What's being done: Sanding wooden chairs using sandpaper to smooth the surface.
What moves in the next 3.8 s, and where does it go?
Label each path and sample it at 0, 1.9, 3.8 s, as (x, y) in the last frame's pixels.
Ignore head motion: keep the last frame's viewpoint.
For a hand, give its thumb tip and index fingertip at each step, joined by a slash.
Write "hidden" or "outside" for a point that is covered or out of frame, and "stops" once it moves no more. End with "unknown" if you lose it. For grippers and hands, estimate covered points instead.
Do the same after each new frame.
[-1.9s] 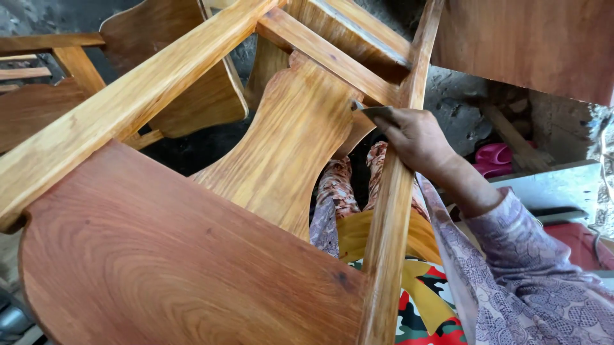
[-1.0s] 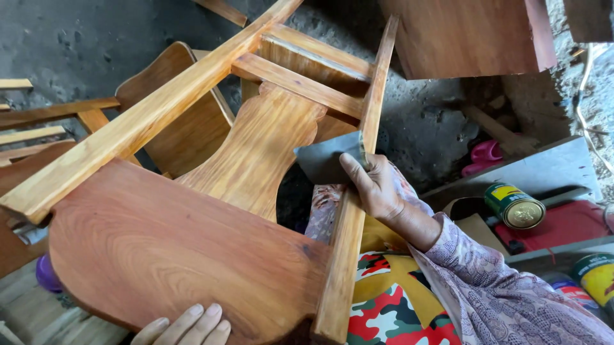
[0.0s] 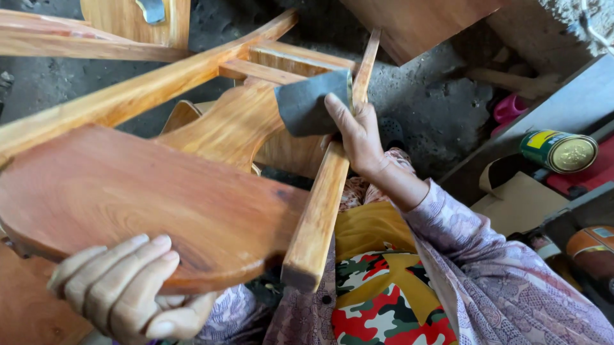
wooden chair with carved backrest: (235, 129) (268, 65) (320, 51)
gray sandpaper piece: (312, 103) (340, 33) (460, 94)
left hand: (159, 329)/(168, 259) outside (196, 160)/(201, 164)
right hand: (329, 96)/(333, 124) (362, 18)/(352, 19) (472, 111)/(464, 100)

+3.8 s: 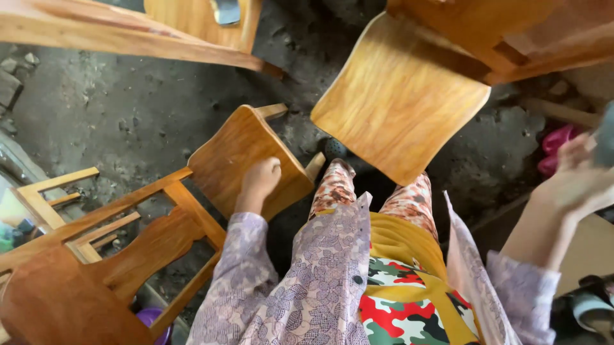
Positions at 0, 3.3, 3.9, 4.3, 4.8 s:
wooden chair with carved backrest: (432, 72) (447, 48) (445, 59) (430, 61) (421, 65)
gray sandpaper piece: (604, 136) (438, 174) (430, 171) (408, 171) (399, 169)
left hand: (278, 168)/(280, 171) (334, 103)/(325, 105) (337, 95)/(329, 83) (329, 78)/(323, 68) (327, 74)/(321, 61)
right hand: outside/(607, 142) (430, 175)/(427, 175) (421, 171)/(422, 173) (398, 166)/(399, 170) (389, 167)/(389, 170)

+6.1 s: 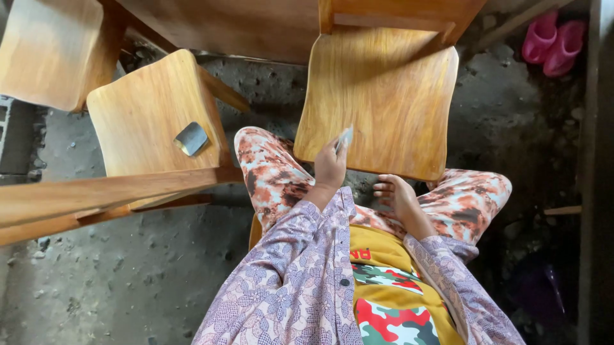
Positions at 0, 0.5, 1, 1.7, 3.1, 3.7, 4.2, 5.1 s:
wooden chair with carved backrest: (381, 72) (387, 77) (388, 79) (388, 85) (383, 95) (387, 88) (390, 75) (393, 61)
gray sandpaper piece: (344, 140) (360, 146) (378, 97) (374, 113) (312, 121) (345, 107) (342, 107) (342, 102)
left hand: (346, 141)/(345, 131) (372, 171)/(380, 149) (390, 117)/(393, 97) (389, 131)/(388, 108) (322, 139)/(322, 120) (356, 126)/(356, 104) (352, 124)/(354, 104) (352, 117)/(353, 100)
right hand: (386, 176)/(379, 177) (449, 164)/(445, 166) (442, 172)/(433, 173) (441, 173)/(431, 174) (453, 161)/(444, 170) (457, 129)/(442, 146) stops

